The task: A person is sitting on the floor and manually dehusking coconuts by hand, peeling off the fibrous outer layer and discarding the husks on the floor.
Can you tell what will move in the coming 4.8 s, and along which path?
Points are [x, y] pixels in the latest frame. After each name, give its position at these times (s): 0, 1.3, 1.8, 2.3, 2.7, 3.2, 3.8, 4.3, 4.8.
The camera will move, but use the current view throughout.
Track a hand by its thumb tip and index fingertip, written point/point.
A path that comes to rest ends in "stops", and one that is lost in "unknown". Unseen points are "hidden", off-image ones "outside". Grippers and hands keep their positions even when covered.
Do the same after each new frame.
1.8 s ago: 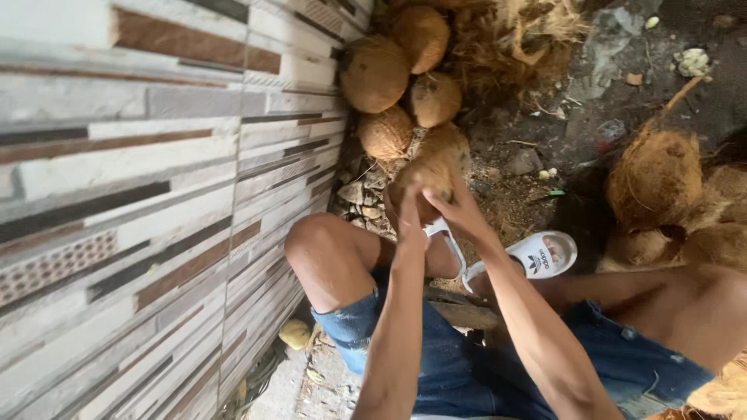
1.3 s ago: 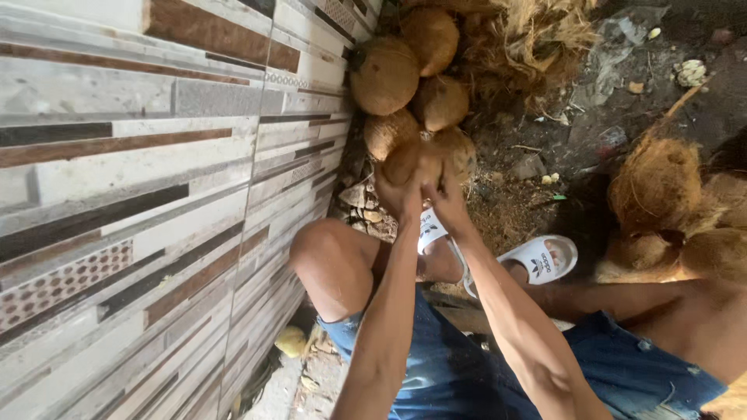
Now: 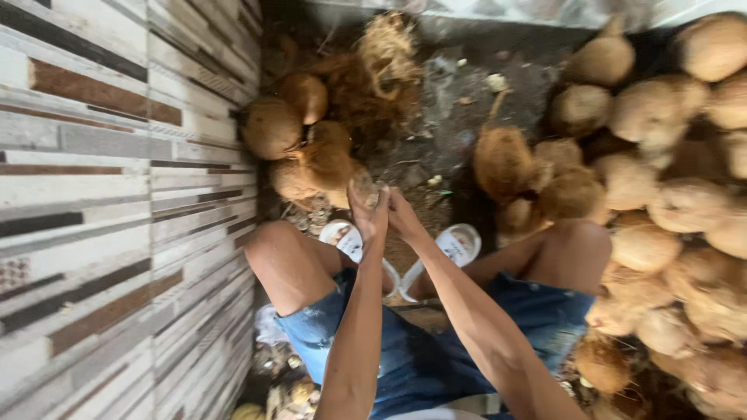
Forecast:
coconut with pointed husk tuft: [601, 58] [601, 58] [601, 58] [605, 66] [614, 56] [633, 29] [678, 47] [684, 122] [482, 257]
left hand: [391, 190]/[349, 179] [523, 150]/[517, 140] [567, 166]/[562, 144] [624, 69]/[594, 57] [642, 55]/[607, 46] [646, 36]/[611, 17] [732, 58]/[666, 13] [743, 149]/[656, 64] [411, 243]/[464, 223]
right hand: [381, 199]/[374, 183] [586, 160]/[595, 142] [585, 69]/[633, 55] [571, 82]/[629, 59] [600, 62]/[626, 52] [610, 51]/[661, 25] [625, 92]/[707, 39] [643, 180]/[714, 86] [503, 315]/[510, 219]

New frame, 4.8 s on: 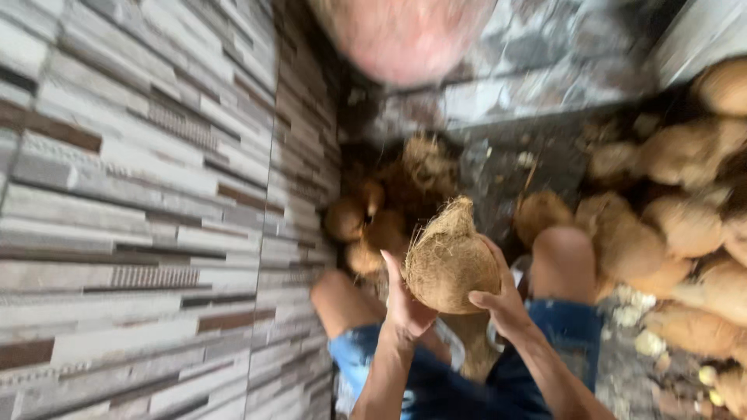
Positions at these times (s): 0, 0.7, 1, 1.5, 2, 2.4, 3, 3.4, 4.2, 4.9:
coconut with pointed husk tuft: [452, 267] [455, 331] [455, 346] [463, 336] [460, 354] [454, 332] stops
left hand: [383, 250]/[445, 247] [406, 321]/[423, 299] [404, 309]/[458, 316] [410, 321]/[448, 323] [419, 329]/[458, 335] [427, 326]/[428, 306] [417, 318]/[440, 312] [406, 313]/[436, 305] [410, 320]/[436, 313] [414, 320]/[438, 312]
right hand: [463, 306]/[475, 238] [489, 316]/[480, 301] [485, 329]/[462, 297] [491, 308]/[472, 305] [471, 310]/[464, 303] [482, 311]/[485, 300] [494, 302]/[484, 301] [496, 295]/[492, 298] [471, 328]/[466, 309] [473, 306]/[472, 313]

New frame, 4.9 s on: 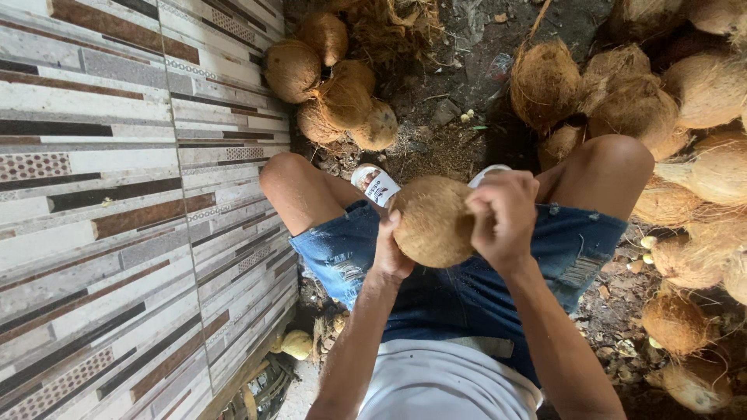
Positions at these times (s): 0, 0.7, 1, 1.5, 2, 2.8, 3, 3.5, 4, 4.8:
coconut with pointed husk tuft: [435, 220] [431, 216] [427, 223] [435, 224] [475, 195] [482, 205] [490, 210] [475, 202] [477, 203] [485, 207]
left hand: [391, 209]/[417, 197] [378, 222]/[404, 194] [355, 216]/[402, 175] [382, 207]/[417, 200] [480, 228]/[438, 160] [500, 245]/[451, 170] [512, 255]/[475, 178] [462, 191]/[445, 167] [457, 174]/[453, 173] [457, 162]/[461, 167]
right hand: [471, 200]/[468, 207] [470, 197]/[480, 220] [466, 197]/[475, 220] [497, 223]/[470, 183] [516, 205]/[514, 175] [529, 230]/[514, 165] [525, 223]/[487, 183] [508, 208]/[504, 174] [523, 210]/[504, 181] [526, 214]/[514, 184]

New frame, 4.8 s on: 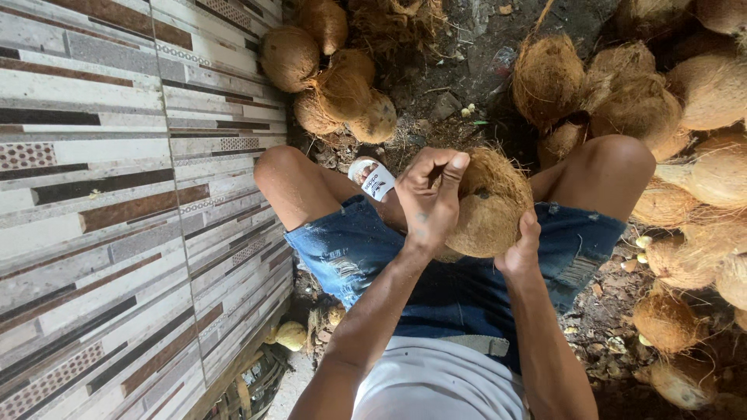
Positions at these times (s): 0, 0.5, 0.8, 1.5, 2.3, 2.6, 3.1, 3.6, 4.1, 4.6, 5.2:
coconut with pointed husk tuft: [486, 207] [489, 210] [493, 206] [496, 203] [497, 196] [495, 199] [505, 201] [508, 201] [517, 204] [518, 196] [518, 194]
left hand: [459, 162]/[463, 166] [484, 156]/[483, 170] [477, 156]/[484, 167] [474, 160]/[481, 177] [484, 155]/[488, 174] [480, 156]/[488, 181] [511, 170]/[489, 187] [515, 164]/[508, 194] [510, 188]/[507, 209] [509, 160]/[495, 189] [493, 174]/[498, 203]
right hand: [526, 214]/[515, 183] [543, 216]/[518, 187] [545, 215]/[517, 188] [551, 211]/[527, 183] [535, 215]/[518, 185] [540, 207]/[512, 180] [546, 215]/[521, 181] [553, 216]/[523, 173] [563, 219]/[533, 184] [558, 217]/[534, 175] [562, 221]/[538, 184]

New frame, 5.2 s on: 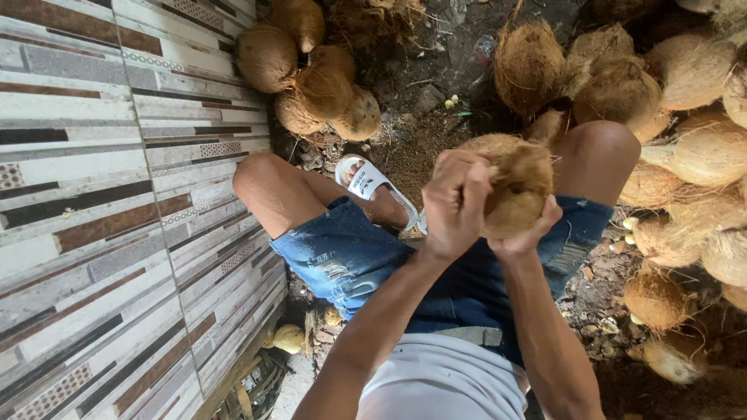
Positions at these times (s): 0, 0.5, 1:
left hand: [477, 169]/[484, 198] [502, 165]/[485, 183] [481, 173]/[487, 206]

